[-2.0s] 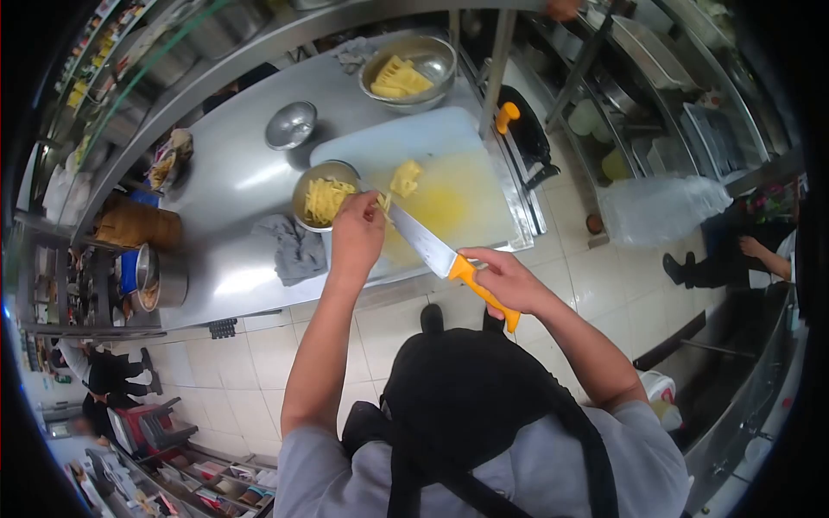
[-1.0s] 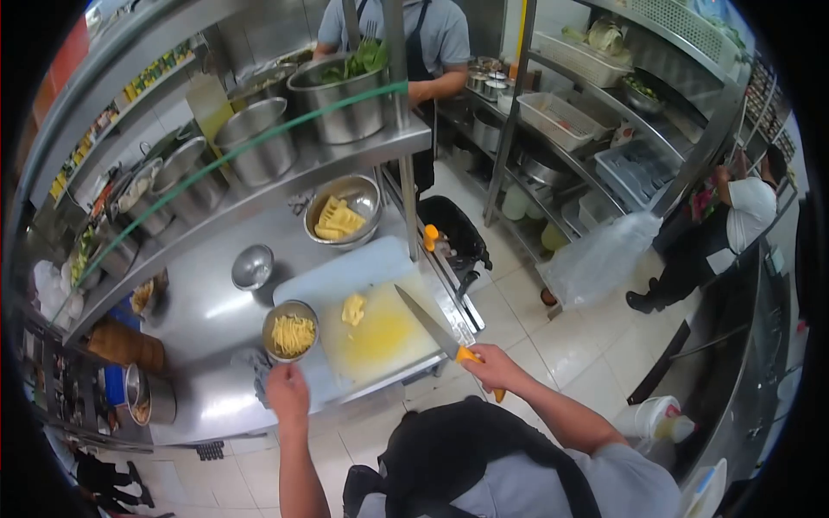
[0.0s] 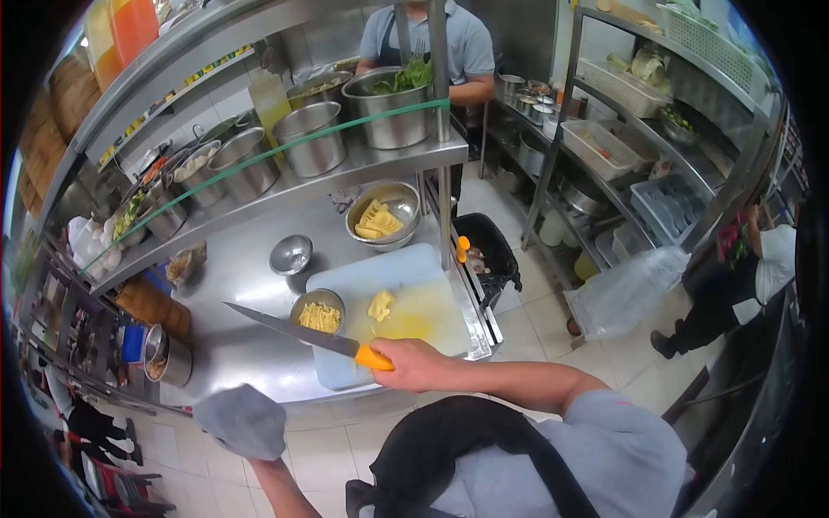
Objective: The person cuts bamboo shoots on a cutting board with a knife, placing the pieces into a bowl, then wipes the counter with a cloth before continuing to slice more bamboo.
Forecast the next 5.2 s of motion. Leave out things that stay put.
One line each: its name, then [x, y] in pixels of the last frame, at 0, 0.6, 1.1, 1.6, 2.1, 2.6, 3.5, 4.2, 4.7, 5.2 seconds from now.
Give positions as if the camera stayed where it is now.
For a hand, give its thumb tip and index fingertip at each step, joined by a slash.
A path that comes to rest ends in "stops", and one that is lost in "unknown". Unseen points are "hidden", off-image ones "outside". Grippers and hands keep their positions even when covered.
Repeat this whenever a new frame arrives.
chef's knife with orange handle: [330, 342] [277, 350] [306, 352] [423, 318] [457, 324] [447, 328] [445, 327] [444, 320] stops
gray cloth: [242, 420] [314, 368] [287, 350] [264, 371] [261, 378] [267, 376] [267, 366] stops
left hand: [244, 408]/[243, 392] [313, 365]/[310, 348] [272, 339]/[269, 331] [261, 386]/[249, 384] [269, 365]/[262, 363] [283, 367]/[283, 367] [288, 353]/[283, 345] [297, 360]/[293, 352] [302, 364]/[296, 359] [293, 368]/[289, 358]
right hand: [377, 373]/[378, 358] [351, 370]/[344, 355] [368, 368]/[354, 356] [452, 353]/[455, 340] [461, 345]/[463, 346] [449, 342]/[451, 345] [445, 347]/[448, 349] [448, 345]/[449, 349] [454, 343]/[458, 345] [457, 335]/[457, 341]

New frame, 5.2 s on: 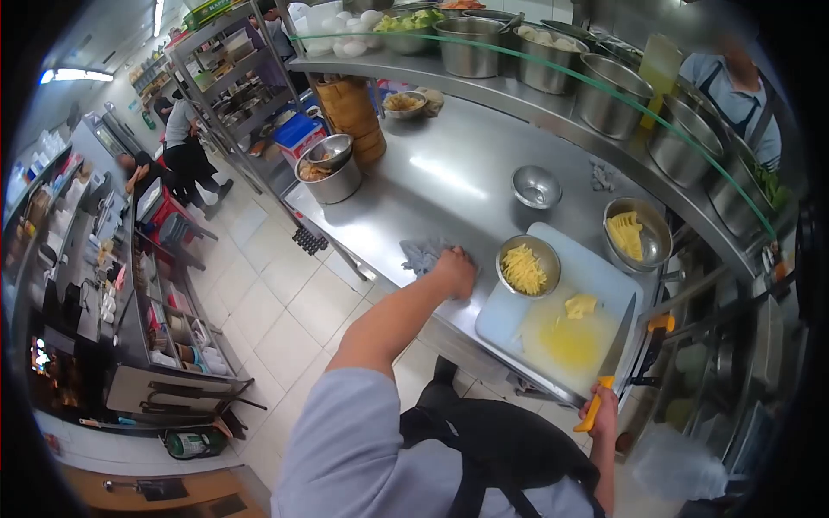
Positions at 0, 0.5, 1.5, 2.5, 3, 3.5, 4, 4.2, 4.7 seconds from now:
chef's knife with orange handle: [610, 365] [610, 365] [607, 367] [613, 378] [605, 385] [608, 385] [610, 363] stops
left hand: [461, 286]/[462, 272] [460, 284]/[463, 268] [462, 282]/[466, 268] [460, 281]/[464, 267] [460, 281]/[463, 270] [460, 281]/[465, 269] [461, 281]/[464, 268] [460, 281]/[463, 268] [680, 112]/[690, 102]
right hand: [602, 386]/[596, 388] [602, 388]/[595, 389] [594, 388]/[590, 391] [597, 402]/[597, 408] [594, 409]/[597, 407] [597, 410]/[603, 405] [600, 381]/[603, 378] stops

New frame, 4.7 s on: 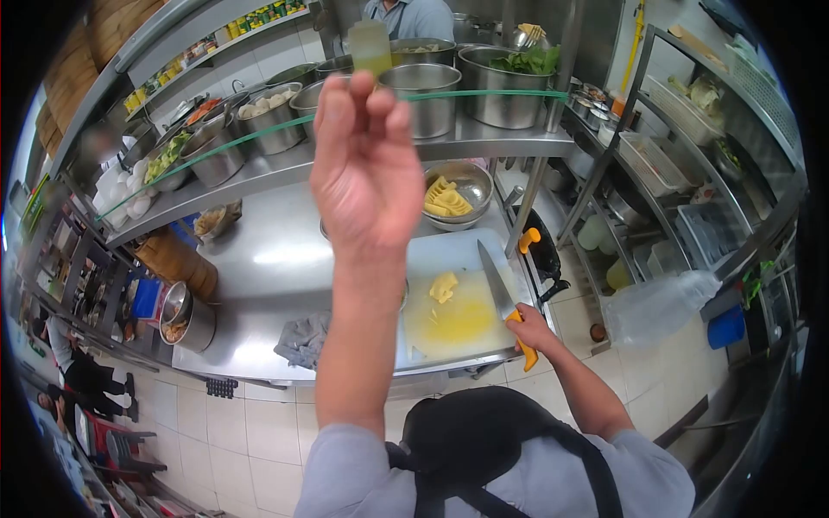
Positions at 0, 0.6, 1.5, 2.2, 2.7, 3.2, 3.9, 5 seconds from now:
chef's knife with orange handle: [505, 304] [507, 305] [508, 304] [508, 303] [509, 304] [509, 304] [512, 310] [499, 325]
yellow bamboo shoot chunk: [443, 287] [443, 287] [446, 287] [460, 300] [460, 302] [449, 303] [448, 305] [461, 315]
left hand: [323, 108]/[332, 88] [371, 117]/[377, 99] [451, 305]/[444, 272] [462, 311]/[465, 296] [457, 307]/[460, 297] [441, 312]/[440, 302] [440, 314]/[440, 302] [464, 319]/[465, 303]
right hand: [509, 323]/[512, 318] [510, 324]/[512, 319] [512, 322]/[512, 320] [512, 322]/[513, 318] [513, 324]/[513, 319] [512, 323]/[513, 320] [516, 332]/[517, 323] [532, 365]/[531, 354]

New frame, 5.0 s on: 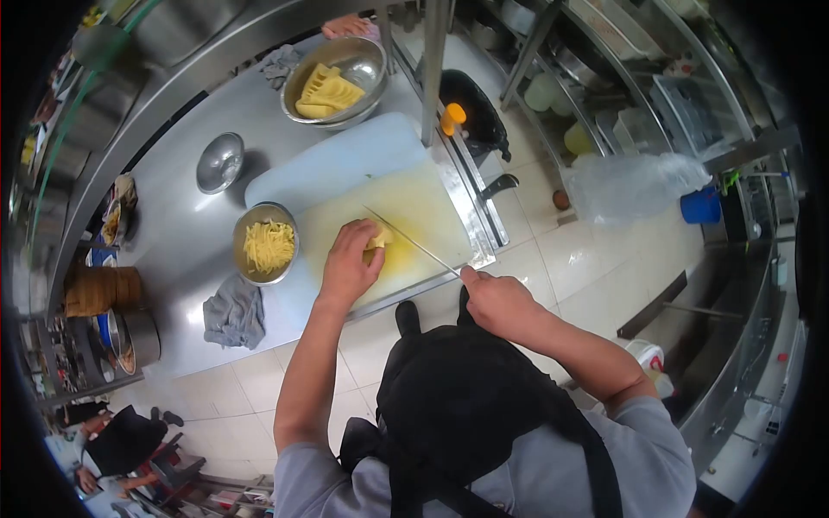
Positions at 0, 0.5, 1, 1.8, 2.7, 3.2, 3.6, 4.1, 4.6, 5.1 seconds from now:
right hand: [478, 298]/[475, 283] [484, 307]/[484, 295] [487, 307]/[484, 294] [485, 304]/[483, 296] [489, 308]/[485, 298] [490, 309]/[484, 295] [486, 310]/[484, 297] [468, 301]/[470, 287] [492, 310]/[485, 293] [483, 307]/[483, 293]

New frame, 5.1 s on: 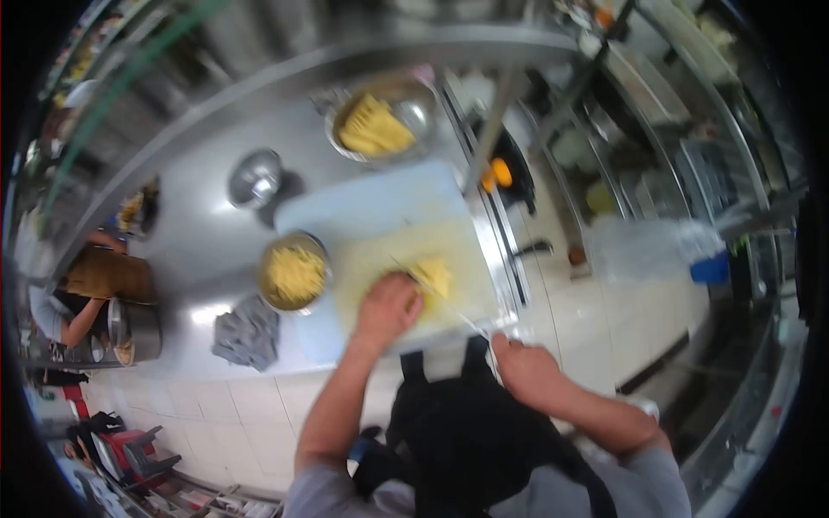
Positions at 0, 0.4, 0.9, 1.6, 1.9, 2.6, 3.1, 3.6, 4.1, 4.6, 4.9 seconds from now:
chef's knife with orange handle: [453, 310] [453, 304] [454, 302] [454, 314] [459, 317] [468, 327] [432, 336] [437, 316] [435, 323] stops
thin bamboo shoot slice: hidden hidden hidden hidden hidden hidden [363, 262] [390, 301] [402, 300] [401, 307] hidden
left hand: [416, 295]/[413, 285] [418, 294]/[416, 285] [417, 294]/[416, 287] [402, 272]/[401, 257] [405, 278]/[418, 268] [423, 274]/[434, 257] [366, 266]/[363, 261] [378, 324]/[385, 310] [401, 320]/[395, 307] [392, 323]/[398, 310] [391, 324]/[398, 309]
right hand: [505, 364]/[506, 350] [506, 360]/[506, 347] [502, 350]/[498, 337] [496, 364]/[495, 347] [501, 363]/[498, 350] [510, 377]/[509, 364] [480, 375]/[479, 359] [478, 366]/[483, 349] [476, 375]/[476, 359] [478, 380]/[481, 367] [480, 379]/[482, 367]

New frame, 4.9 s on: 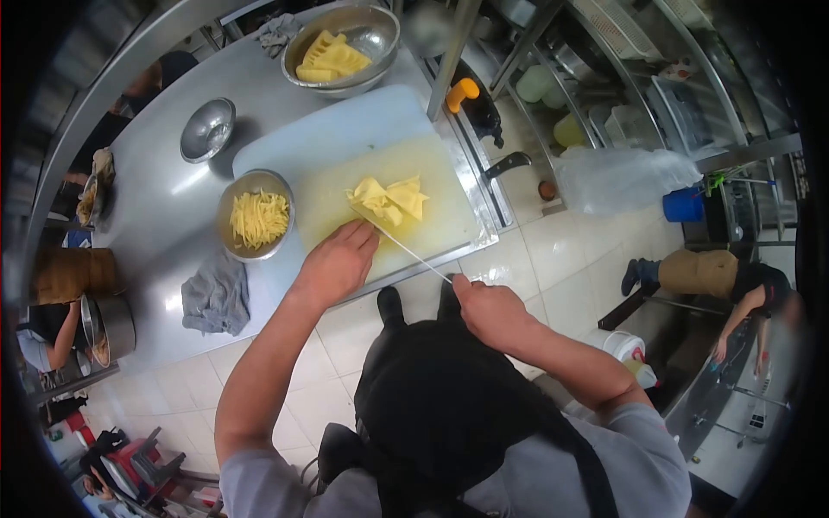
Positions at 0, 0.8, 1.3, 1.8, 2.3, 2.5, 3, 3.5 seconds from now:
chef's knife with orange handle: [413, 254] [420, 273] [409, 264] [406, 266] [406, 270] [406, 272] [402, 274] [412, 274]
left hand: [365, 255]/[372, 238] [367, 259]/[369, 251] [357, 256]/[368, 246] [364, 254]/[365, 247] [366, 251]/[365, 244] [367, 250]/[366, 244] [371, 230]/[373, 215] [404, 201]/[412, 173]
right hand: [469, 306]/[470, 293] [462, 313]/[457, 297] [457, 312]/[452, 294] [453, 322]/[453, 307] [448, 329]/[450, 312] [446, 327]/[448, 311] [438, 324]/[438, 309] [444, 334]/[448, 316]

